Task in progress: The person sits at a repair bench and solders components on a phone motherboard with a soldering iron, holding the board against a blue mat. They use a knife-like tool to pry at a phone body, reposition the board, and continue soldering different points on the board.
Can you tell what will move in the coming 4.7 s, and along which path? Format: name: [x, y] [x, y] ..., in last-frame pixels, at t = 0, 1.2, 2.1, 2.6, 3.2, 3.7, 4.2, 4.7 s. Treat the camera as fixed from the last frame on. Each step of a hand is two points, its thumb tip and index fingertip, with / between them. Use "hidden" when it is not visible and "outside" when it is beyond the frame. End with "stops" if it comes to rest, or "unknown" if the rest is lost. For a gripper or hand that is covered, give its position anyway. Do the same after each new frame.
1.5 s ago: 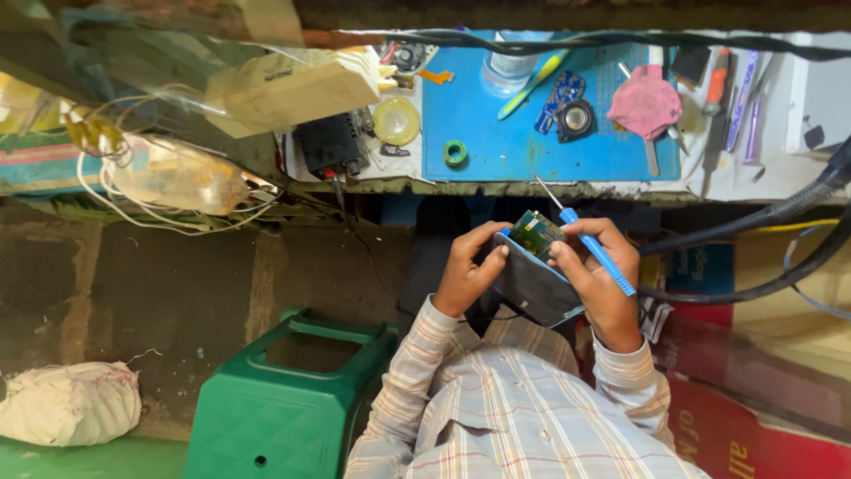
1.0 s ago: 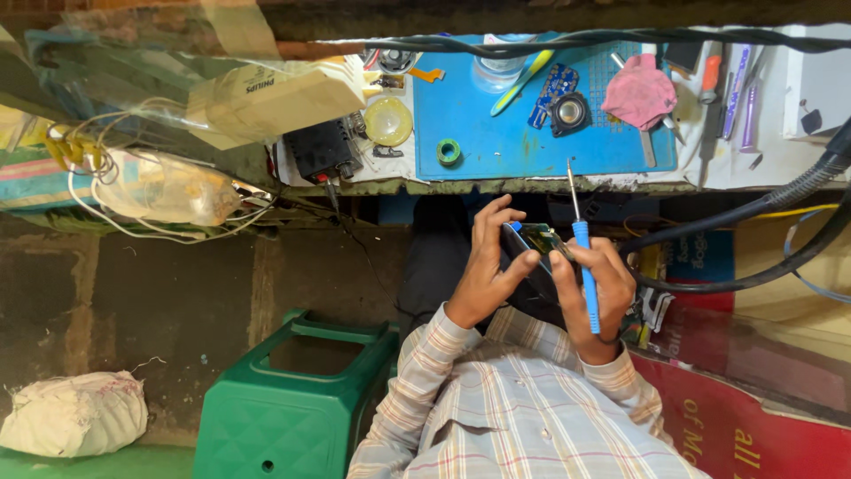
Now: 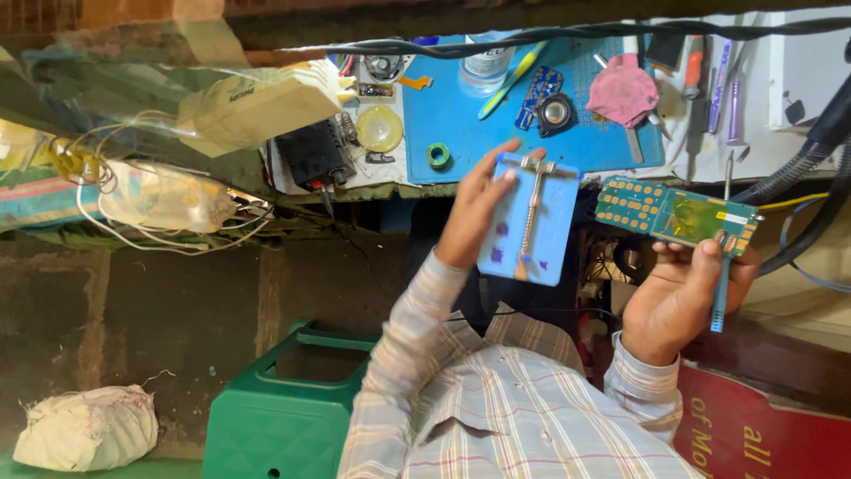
blue-handled soldering iron: [727, 250] [627, 233] [656, 235] [608, 230] [602, 220] [591, 198] [581, 209] [586, 205]
green phone motherboard: [674, 216] [578, 199] [606, 193] [560, 195] [558, 186] [550, 168] stops
blue circuit board holder with spring clamp: [531, 220] [514, 156] [529, 162] [519, 167] [515, 167] [509, 168] [518, 182] [523, 178]
left hand: [513, 176]/[521, 144] [519, 190]/[526, 154] [540, 167]/[532, 159] [518, 179]/[525, 155] [525, 173]/[524, 166] [522, 174]/[523, 166] [538, 192]/[524, 138] [552, 204]/[540, 150]
right hand: [711, 245]/[725, 238] [593, 222]/[615, 213] [619, 223]/[630, 229] [582, 228]/[584, 227] [582, 222]/[577, 219] [575, 202]/[570, 201] [569, 209]/[561, 207] [569, 205]/[562, 204]

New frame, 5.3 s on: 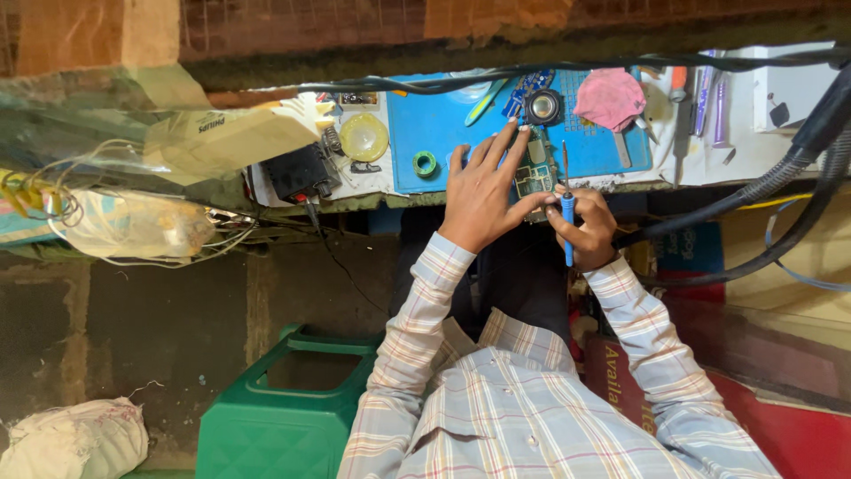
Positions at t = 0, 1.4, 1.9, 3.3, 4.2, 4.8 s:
blue-handled soldering iron: [568, 209] [593, 237] [603, 257] [515, 283] [442, 290] [437, 276]
green phone motherboard: [536, 174] [533, 174] [534, 171] [532, 158] stops
left hand: [550, 199]/[521, 129] [520, 237]/[493, 176] [486, 198]/[476, 177] [521, 288]/[530, 274] [445, 297]/[455, 284] [438, 286]/[448, 273]
right hand: [553, 211]/[548, 211] [568, 246]/[577, 233] [591, 272]/[612, 252] [527, 298]/[511, 287] [697, 163]/[715, 139] [700, 190]/[704, 171]

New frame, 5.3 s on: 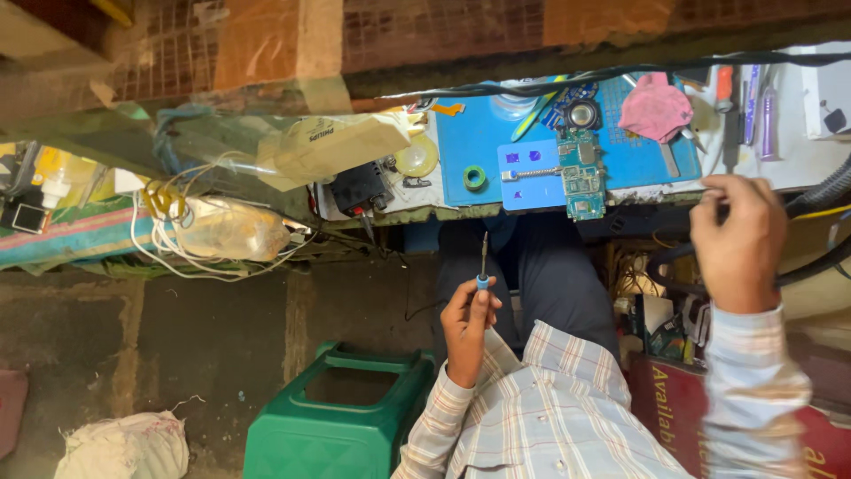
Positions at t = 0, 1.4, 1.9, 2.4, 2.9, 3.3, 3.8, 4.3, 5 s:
blue-handled soldering iron: [481, 283] [440, 277] [433, 277] [432, 278] [443, 279] [500, 242] [538, 221] stops
small metal blade piece: hidden hidden hidden hidden hidden [629, 227] [588, 229] stops
left hand: [484, 293]/[492, 281] [439, 285]/[452, 274] [432, 284]/[446, 274] [431, 284]/[446, 274] [443, 285]/[455, 274] [512, 255]/[517, 248] [553, 226]/[553, 219] stops
right hand: [703, 198]/[703, 184] [476, 161]/[462, 148] [468, 146]/[448, 129] [471, 144]/[448, 123] [505, 167]/[499, 160] [640, 229]/[641, 227] [587, 235]/[592, 230] [580, 237]/[583, 228] [581, 234]/[586, 226]

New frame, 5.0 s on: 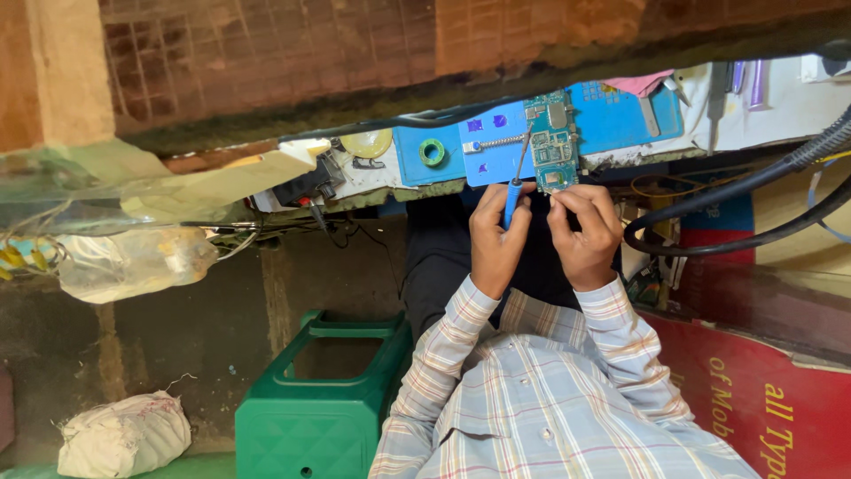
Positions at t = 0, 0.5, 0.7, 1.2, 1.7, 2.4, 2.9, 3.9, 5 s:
blue-handled soldering iron: [513, 192] [514, 192] [515, 191] [514, 193] [502, 196] [496, 201] [490, 203] [482, 225] [482, 228]
left hand: [524, 201]/[530, 185] [525, 201]/[531, 186] [525, 202]/[531, 185] [524, 203]/[530, 188] [515, 204]/[519, 189] [509, 206]/[512, 195] [504, 208]/[507, 198] [497, 230]/[499, 223] [497, 233]/[499, 226]
right hand: [554, 199]/[559, 191] [565, 197]/[569, 193] [557, 199]/[561, 191] [558, 198]/[561, 190] [564, 195]/[567, 189] [564, 198]/[567, 191] [571, 204]/[575, 200] [559, 201]/[561, 193] [581, 196]/[577, 191]

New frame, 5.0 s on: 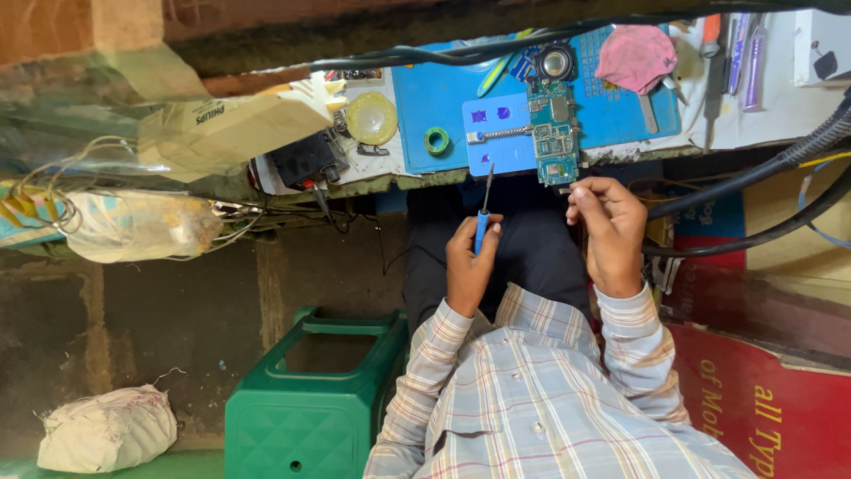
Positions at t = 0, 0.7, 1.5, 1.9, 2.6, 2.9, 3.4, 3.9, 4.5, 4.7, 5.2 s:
blue-handled soldering iron: [481, 221] [486, 189] [503, 148] stops
small metal blade piece: [565, 190] [589, 201] [541, 188] [545, 190] [544, 191] [545, 188] [543, 190] [544, 189] stops
left hand: [496, 227]/[498, 220] [509, 193]/[506, 183] [511, 164]/[509, 125] stops
right hand: [579, 191]/[575, 187] [603, 209]/[604, 201] [552, 194]/[562, 188] [557, 193]/[569, 189] [558, 191]/[570, 189] [559, 188]/[570, 187] [553, 187]/[553, 180] [557, 186]/[556, 178] stops

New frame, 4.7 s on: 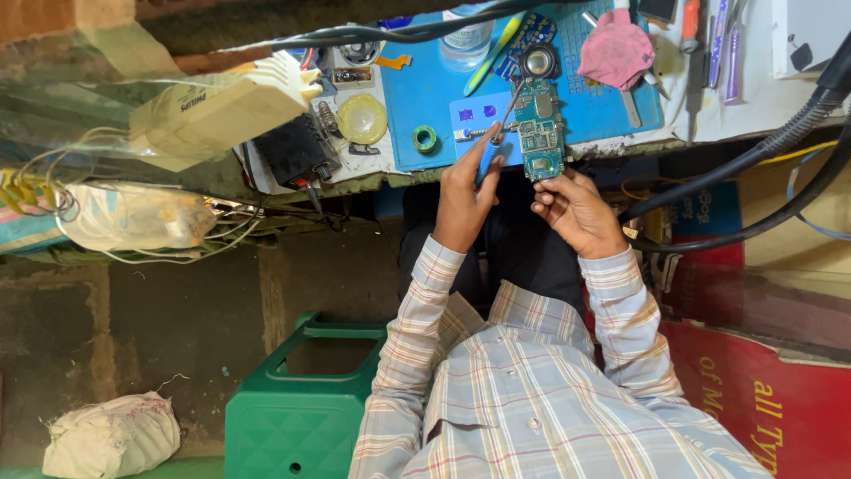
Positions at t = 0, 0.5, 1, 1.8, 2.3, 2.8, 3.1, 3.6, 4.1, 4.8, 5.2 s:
blue-handled soldering iron: [492, 146] [494, 145] [492, 146] [461, 231] [463, 229] [417, 253] [414, 251] [419, 251] [532, 236] [639, 277] [663, 241]
small metal blade piece: [536, 185] [540, 183] [542, 186] [708, 77] [621, 109] hidden hidden hidden hidden hidden hidden
left hand: [501, 162]/[496, 122] [501, 161]/[497, 121] [500, 161]/[496, 121] [466, 248]/[465, 226] [464, 249]/[463, 234] [424, 268]/[424, 253] [420, 264]/[421, 251] [424, 265]/[425, 255] [534, 251]/[539, 243] [630, 304]/[658, 277] [495, 172]/[494, 150]
right hand: [548, 181]/[547, 176] [552, 181]/[553, 177] [553, 182]/[568, 180] [716, 91]/[717, 84] [626, 108]/[628, 106] [397, 63]/[391, 46] [395, 46]/[393, 33] [442, 87]/[434, 74] [542, 314]/[509, 326] [657, 303]/[657, 288] [669, 251]/[674, 240]

